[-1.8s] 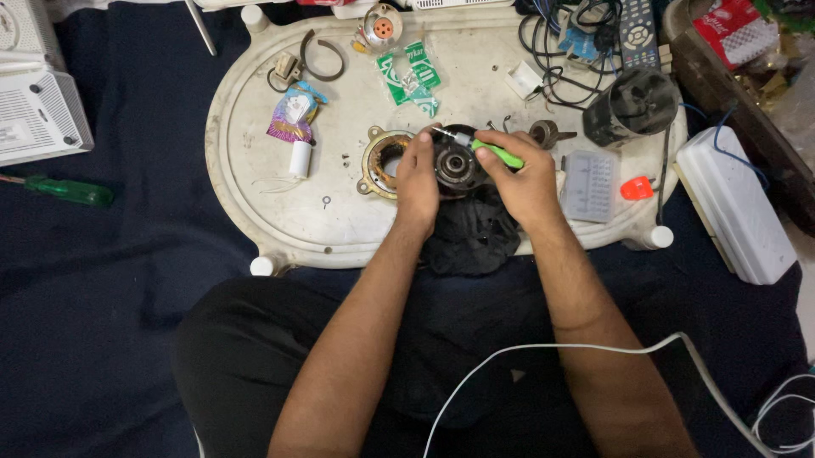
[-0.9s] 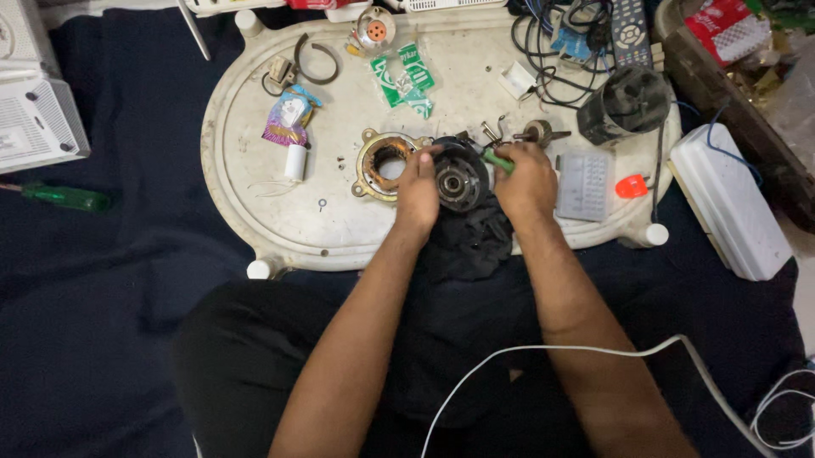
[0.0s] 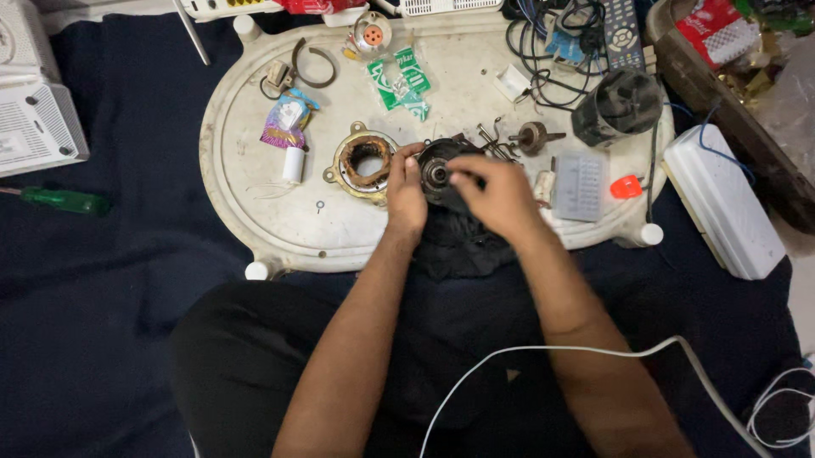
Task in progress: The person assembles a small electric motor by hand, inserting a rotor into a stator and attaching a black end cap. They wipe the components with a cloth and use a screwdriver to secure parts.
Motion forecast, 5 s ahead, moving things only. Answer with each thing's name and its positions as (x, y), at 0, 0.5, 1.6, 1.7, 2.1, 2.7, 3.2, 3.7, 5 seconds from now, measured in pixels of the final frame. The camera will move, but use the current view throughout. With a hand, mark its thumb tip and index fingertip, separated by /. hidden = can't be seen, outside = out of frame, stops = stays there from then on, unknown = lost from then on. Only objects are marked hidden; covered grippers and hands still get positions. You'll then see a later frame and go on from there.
black cloth: (461, 240) (443, 243) (444, 247) stops
left hand: (410, 158)/(421, 148) (416, 160)/(424, 148) (424, 162)/(429, 150) (423, 163)/(427, 151) (417, 161)/(425, 149) (417, 160)/(425, 149) (424, 159)/(427, 148) (430, 162)/(429, 149) (436, 162)/(430, 147)
right hand: (454, 179)/(453, 166) (450, 191)/(445, 179) (447, 191)/(449, 180) (448, 190)/(447, 181) (466, 171)/(464, 162) (449, 193)/(443, 175) (450, 178)/(449, 168) (447, 195)/(451, 182) (454, 191)/(450, 179)

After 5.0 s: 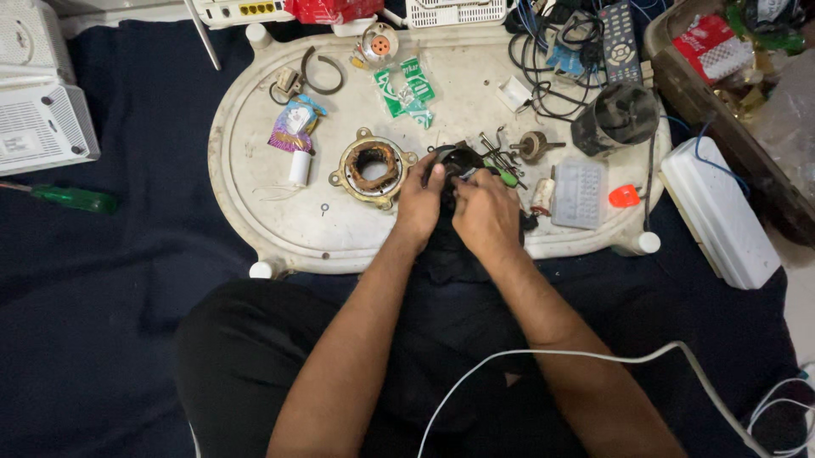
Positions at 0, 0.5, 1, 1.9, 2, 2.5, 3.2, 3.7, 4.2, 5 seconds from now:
left hand: (440, 166)/(435, 152) (448, 174)/(435, 150) (438, 169)/(431, 150) (473, 181)/(454, 141) (479, 185)/(431, 129) (482, 187)/(434, 134) (460, 205)/(433, 144) (457, 209)/(434, 145) (457, 203)/(436, 142) (459, 182)/(432, 130)
right hand: (458, 195)/(454, 182) (457, 185)/(460, 180) (456, 181)/(455, 172) (473, 177)/(464, 159) (478, 177)/(467, 155) (479, 183)/(466, 166) (454, 187)/(452, 175) (463, 173)/(462, 162) (464, 165)/(472, 161) (454, 180)/(455, 161)

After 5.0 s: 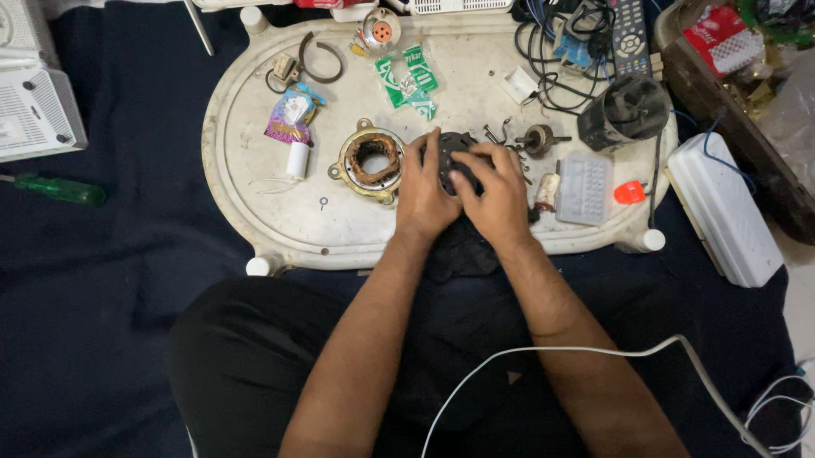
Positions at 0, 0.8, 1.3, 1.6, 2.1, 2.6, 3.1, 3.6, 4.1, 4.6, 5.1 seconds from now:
black cup-shaped motor end cap: (456, 163) (461, 162) (464, 159) (457, 157) (465, 149) (476, 152) (472, 152) (438, 156) (443, 161) stops
black cloth: (462, 247) (463, 246) (466, 242) (467, 235) (468, 230) (477, 237) (476, 235) (458, 241) (456, 242) (457, 240) (460, 235)
left hand: (461, 180)/(435, 126) (463, 188)/(438, 123) (457, 188)/(442, 119) (450, 183)/(433, 118) (474, 173)/(441, 124) (498, 183)/(458, 127) (489, 175)/(461, 145) (412, 150)/(444, 154) (418, 149)/(445, 156) (413, 151)/(438, 152) (426, 151)/(451, 161)
right hand: (458, 178)/(460, 158) (463, 168)/(465, 156) (478, 158)/(482, 140) (479, 157)/(478, 146) (487, 157)/(482, 142) (483, 167)/(475, 151) (488, 165)/(478, 152) (459, 170)/(460, 152) (466, 168)/(465, 159) (457, 168)/(459, 159) (464, 164)/(467, 154)

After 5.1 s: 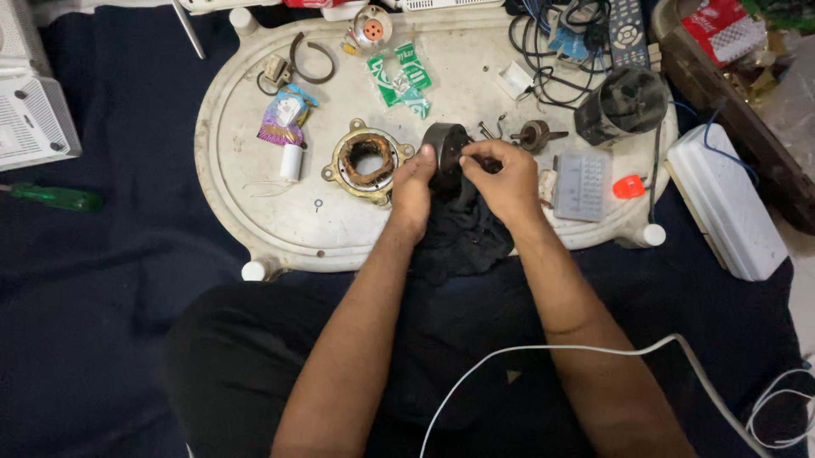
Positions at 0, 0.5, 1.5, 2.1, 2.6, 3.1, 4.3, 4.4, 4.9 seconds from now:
black cup-shaped motor end cap: (444, 155) (442, 158) (444, 156) (446, 157) (443, 155) (463, 158) (461, 149) (463, 142) (446, 147)
left hand: (426, 149)/(451, 158) (418, 148)/(443, 152) (423, 147)/(446, 160) (431, 150)/(450, 164) (426, 151)/(447, 158) (481, 191)/(458, 137) (480, 184)/(460, 174) (479, 173)/(454, 166) (437, 149)/(447, 151)
right hand: (464, 160)/(467, 151) (461, 162)/(462, 154) (462, 163)/(466, 155) (465, 164)/(469, 156) (462, 163)/(466, 157) (498, 144)/(478, 141) (489, 147)/(477, 136) (482, 154)/(479, 136) (467, 160)/(468, 150)

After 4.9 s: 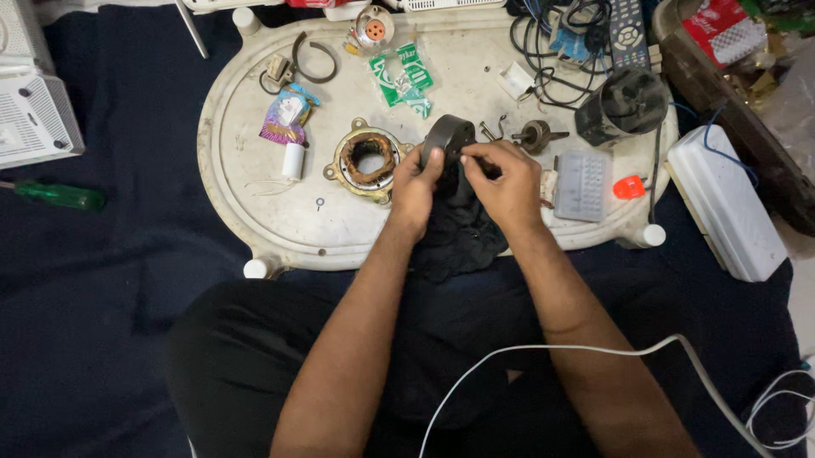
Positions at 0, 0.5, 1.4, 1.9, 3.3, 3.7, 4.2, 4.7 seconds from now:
black cup-shaped motor end cap: (448, 148) (451, 151) (451, 150) (450, 155) (451, 168) (455, 171) (458, 177) (461, 179)
right hand: (469, 160)/(471, 151) (467, 162)/(473, 154) (468, 162)/(467, 158) (472, 162)/(478, 155) (480, 155)/(483, 141) (472, 156)/(481, 143) (469, 155)/(490, 144) (456, 167)/(469, 148)

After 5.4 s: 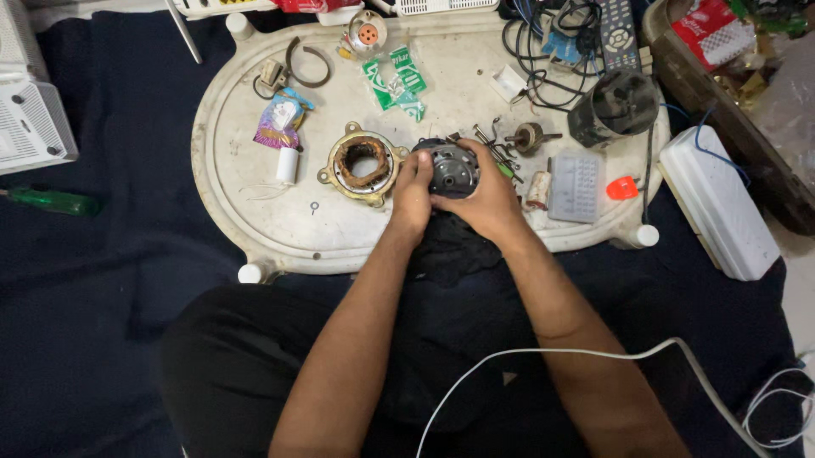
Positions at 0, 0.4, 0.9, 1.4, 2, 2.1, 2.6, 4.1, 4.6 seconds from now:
black cup-shaped motor end cap: (450, 170) (450, 174) (441, 162) (469, 160) (524, 146) (518, 151) (451, 187) (474, 105) (474, 105)
black cloth: (456, 248) (463, 243) (466, 230) (474, 229) (499, 223) (481, 220) (467, 248) (460, 247) (467, 244)
left hand: (422, 153)/(436, 152) (419, 152)/(439, 158) (402, 150)/(423, 150) (434, 152)/(435, 142) (461, 240)/(470, 215) (442, 239)/(441, 225) (444, 215)/(437, 180) (461, 178)/(421, 151) (409, 157)/(445, 157)
right hand: (433, 201)/(464, 141) (468, 160)/(460, 141) (492, 139)/(469, 155) (504, 137)/(499, 143) (541, 140)/(534, 145) (530, 148)/(527, 150) (458, 194)/(467, 192) (462, 183)/(464, 164) (483, 200)/(472, 183)

